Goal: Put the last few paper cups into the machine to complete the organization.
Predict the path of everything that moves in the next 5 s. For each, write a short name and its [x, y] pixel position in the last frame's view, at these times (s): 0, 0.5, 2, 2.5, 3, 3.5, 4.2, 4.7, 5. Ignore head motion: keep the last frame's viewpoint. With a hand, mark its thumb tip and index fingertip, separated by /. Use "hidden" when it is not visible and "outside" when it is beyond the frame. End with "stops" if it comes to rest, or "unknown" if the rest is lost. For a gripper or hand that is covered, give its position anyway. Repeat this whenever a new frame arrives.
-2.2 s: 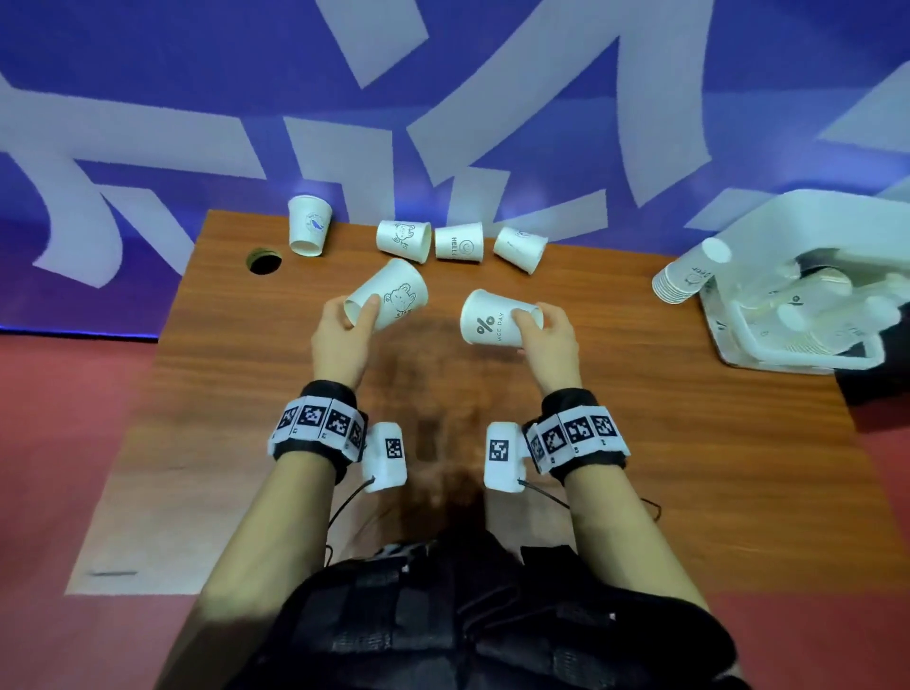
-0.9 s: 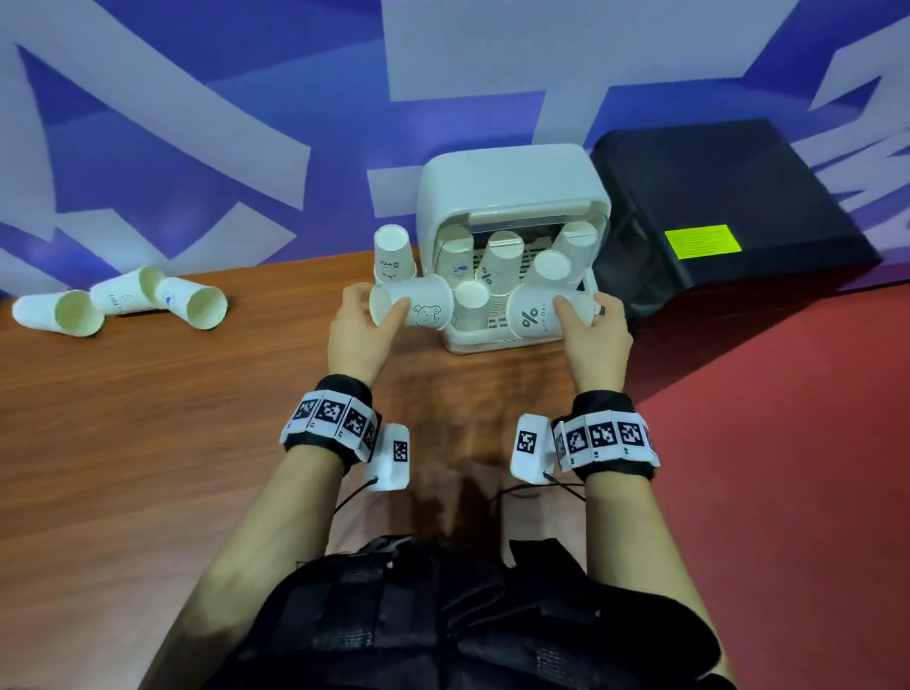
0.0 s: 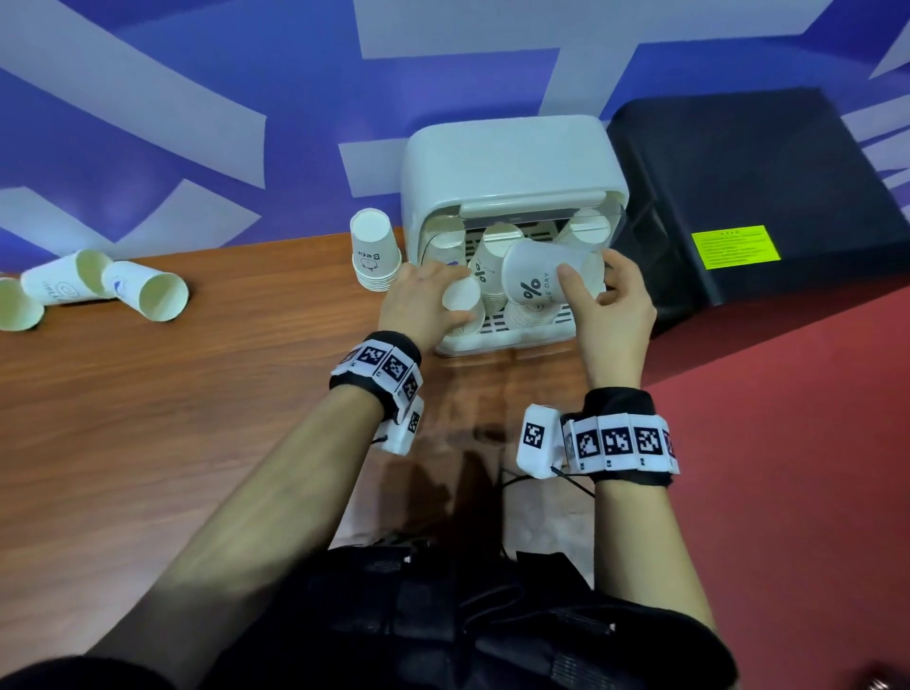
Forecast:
paper cup with percent sign: [547, 275] [524, 252] [500, 253] stops
paper cup with bear drawing: [14, 304] [14, 304] [14, 304] [14, 304] [14, 304] [14, 304] outside outside outside
left hand: [475, 311]/[466, 270] [474, 313]/[465, 273] [403, 319]/[387, 286] [357, 334]/[343, 293] [87, 395]/[66, 350] outside outside outside outside
right hand: [567, 267]/[593, 249] [519, 265]/[563, 254] [503, 259]/[507, 242] [464, 312]/[468, 284] [173, 382]/[190, 337] outside outside outside outside

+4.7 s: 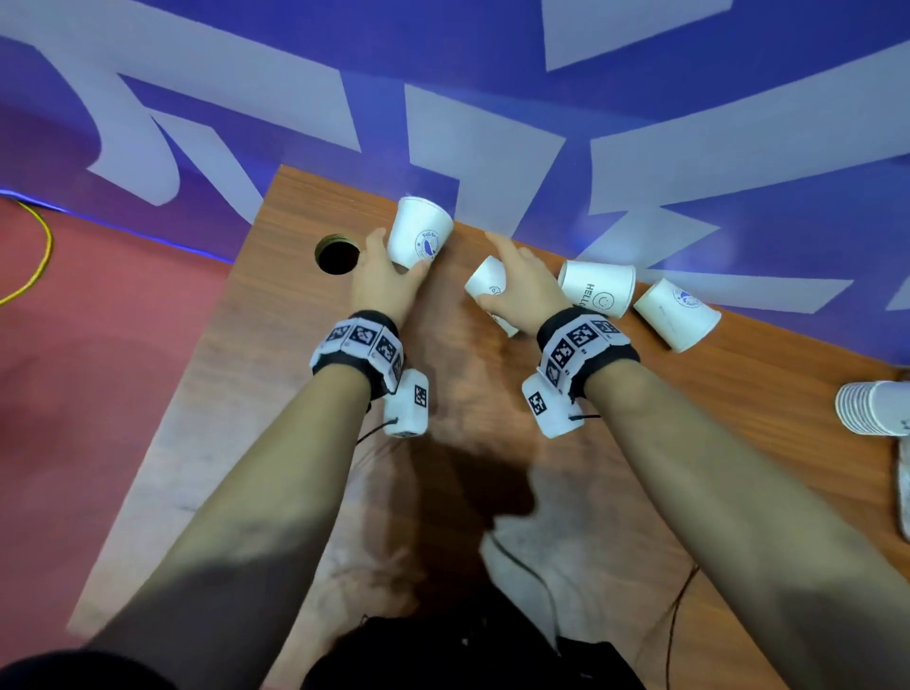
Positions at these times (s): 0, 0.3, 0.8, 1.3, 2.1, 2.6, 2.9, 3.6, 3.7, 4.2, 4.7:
paper cup with blue whale logo: [418, 233] [435, 282] [645, 465] outside outside outside outside outside outside outside outside
paper cup with bear drawing: [492, 293] [533, 334] [811, 506] outside outside outside outside outside stops
left hand: [429, 262]/[389, 238] [440, 316]/[399, 280] [650, 449]/[614, 389] outside/[895, 476] outside outside outside outside outside outside outside
right hand: [478, 297]/[491, 236] [528, 324]/[556, 283] [879, 527]/outside outside outside outside outside outside outside outside outside

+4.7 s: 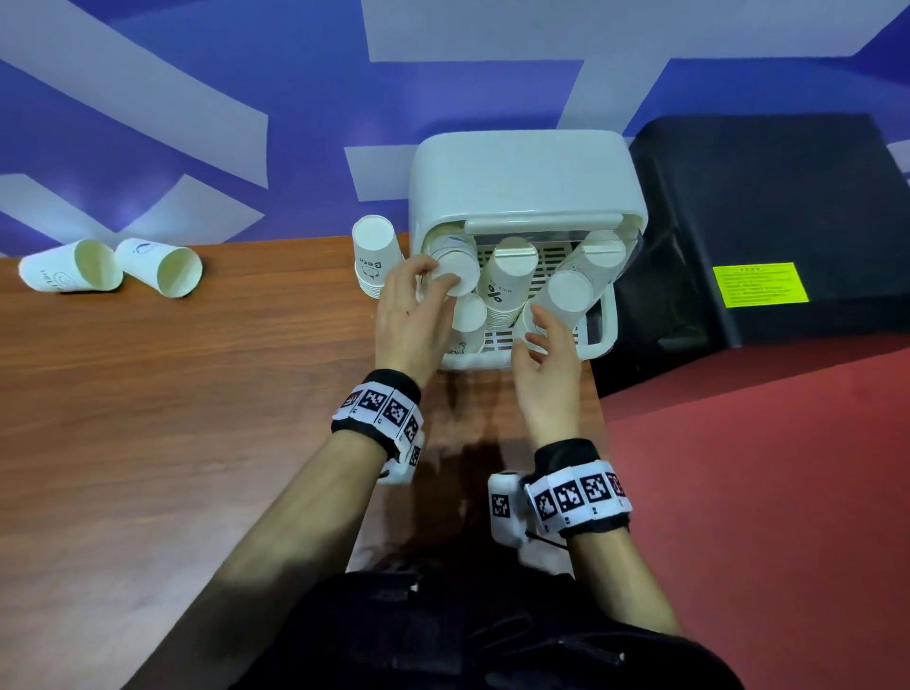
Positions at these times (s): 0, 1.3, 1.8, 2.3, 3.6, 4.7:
paper cup with blue whale logo: [454, 263] [483, 269] [481, 269] [487, 267] [447, 263] [447, 263]
left hand: [443, 303]/[454, 281] [461, 299]/[458, 249] [463, 303]/[463, 241] [472, 303]/[460, 253] [237, 372]/[223, 327] [70, 288]/[57, 252]
right hand: [520, 339]/[530, 304] [480, 297]/[492, 291] [475, 299]/[499, 294] [487, 291]/[489, 272] [283, 362]/[313, 318] [144, 264]/[168, 255]

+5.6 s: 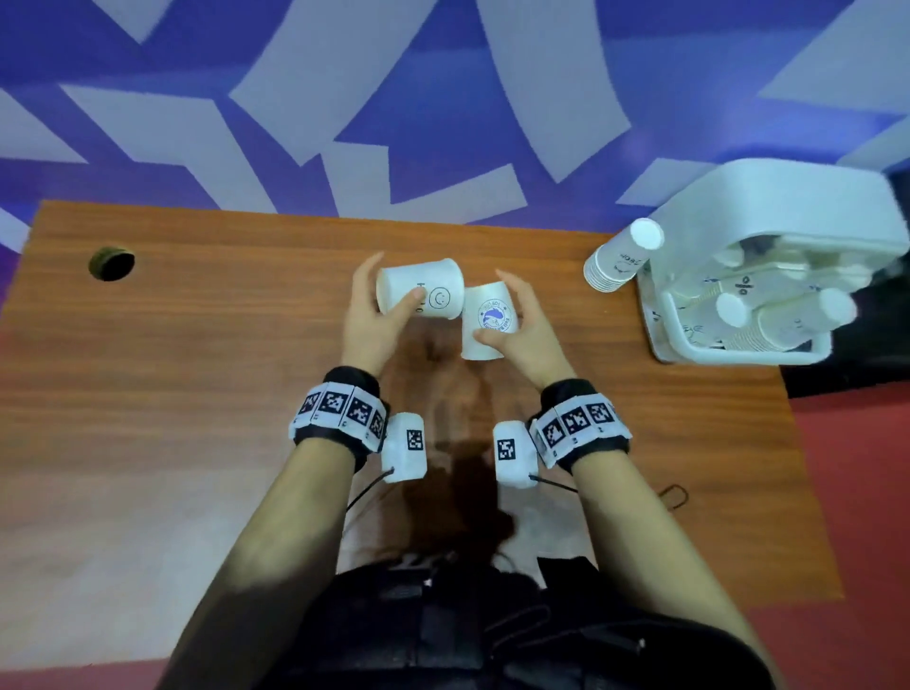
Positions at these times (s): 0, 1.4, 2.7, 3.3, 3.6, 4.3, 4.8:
paper cup with HELLO smiley: [421, 289] [674, 321] [650, 321] [652, 323] [657, 329] [700, 326] [688, 342]
paper cup with blue whale logo: [488, 320] [829, 293] [751, 270] [757, 273] [750, 269] [778, 278] [779, 279]
left hand: [424, 291]/[389, 258] [682, 317]/[649, 290] [657, 318]/[617, 290] [657, 321]/[626, 294] [664, 327]/[638, 298] [728, 308]/[718, 257] [719, 320]/[709, 267]
right hand: [478, 338]/[498, 277] [818, 307]/[857, 289] [746, 289]/[774, 271] [746, 292]/[783, 279] [744, 287]/[767, 268] [782, 297]/[792, 277] [787, 299]/[804, 277]

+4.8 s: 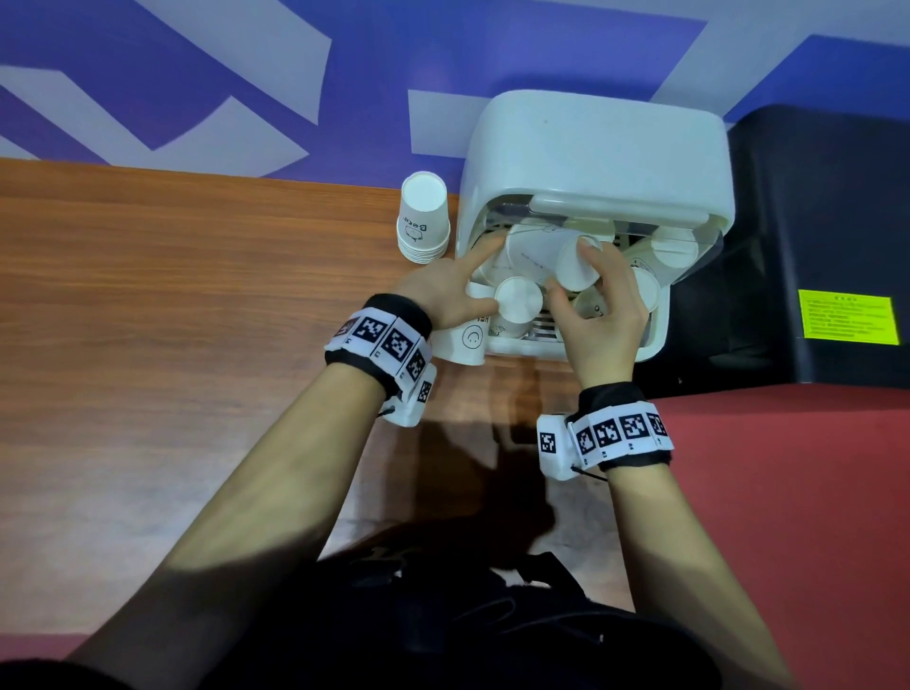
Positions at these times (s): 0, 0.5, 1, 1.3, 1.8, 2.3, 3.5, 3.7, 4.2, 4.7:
paper cup with HELLO smiley: [464, 329] [447, 332] [416, 301] [410, 297] [498, 301] [635, 291] [585, 295] [594, 297] stops
paper cup with blue whale logo: [552, 255] [513, 234] [497, 240] [503, 233] stops
stack of HELLO smiley cups: [640, 294] [640, 294] [640, 294] [640, 294] [640, 294] [640, 294] [568, 319] [570, 319] [585, 314] [585, 314]
left hand: [495, 304]/[498, 236] [474, 304]/[441, 266] [425, 279]/[390, 242] [417, 277]/[376, 237] [515, 303]/[479, 249] [650, 305]/[648, 241] [487, 312]/[483, 274] [469, 300]/[465, 261] [420, 241]/[403, 184] [428, 247]/[420, 196]
right hand: [557, 280]/[581, 252] [527, 250]/[536, 227] [530, 279]/[516, 208] [555, 299]/[561, 241] [665, 361]/[661, 326] [682, 364]/[684, 326] [561, 310]/[602, 284] [562, 310]/[618, 274] [490, 253]/[508, 214] [404, 232]/[411, 187]

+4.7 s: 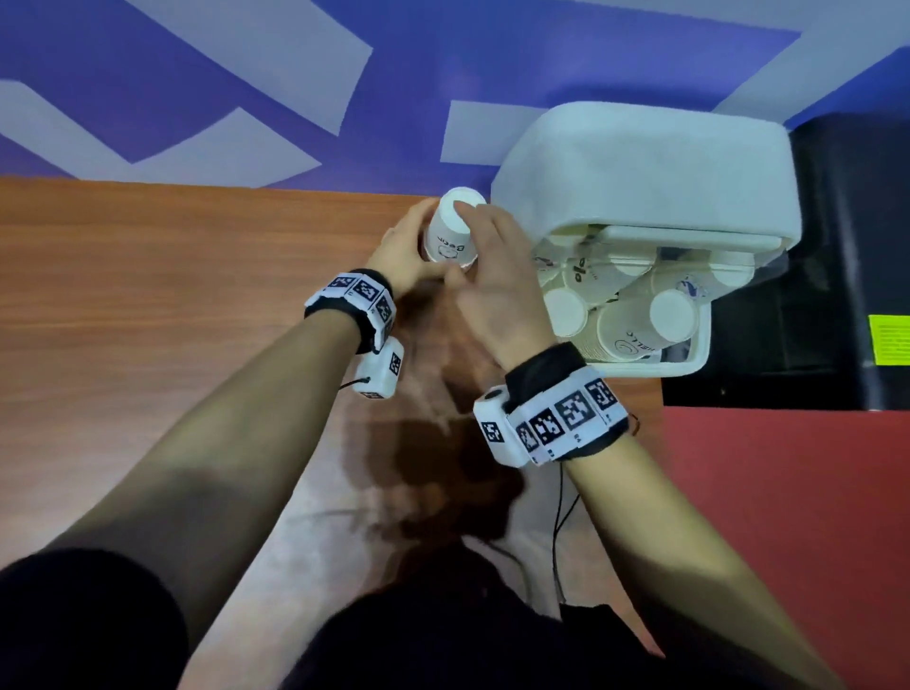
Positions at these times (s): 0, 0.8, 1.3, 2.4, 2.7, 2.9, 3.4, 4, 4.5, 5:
stack of paper cups with black lettering: [452, 228] [430, 259] [567, 391] [754, 344] [748, 334] [745, 335] [713, 334] [765, 391] stops
stack of HELLO smiley cups: [623, 331] [623, 331] [623, 331] [631, 343] [633, 337] [634, 342] [635, 346] [647, 364] [620, 349] [630, 358]
left hand: [465, 268]/[449, 207] [439, 310]/[418, 241] [550, 437]/[529, 352] [666, 368]/[668, 307] [664, 343]/[671, 284] [651, 342]/[660, 286] [650, 338]/[655, 278] [604, 328]/[598, 285] [583, 296]/[575, 236] [561, 290]/[558, 282]
right hand: [454, 264]/[458, 211] [423, 256]/[448, 202] [562, 384]/[596, 312] [716, 333]/[758, 291] [715, 323]/[763, 282] [707, 323]/[768, 276] [668, 333]/[706, 278] [710, 328]/[707, 294] [620, 324]/[641, 273] [635, 329]/[660, 277]

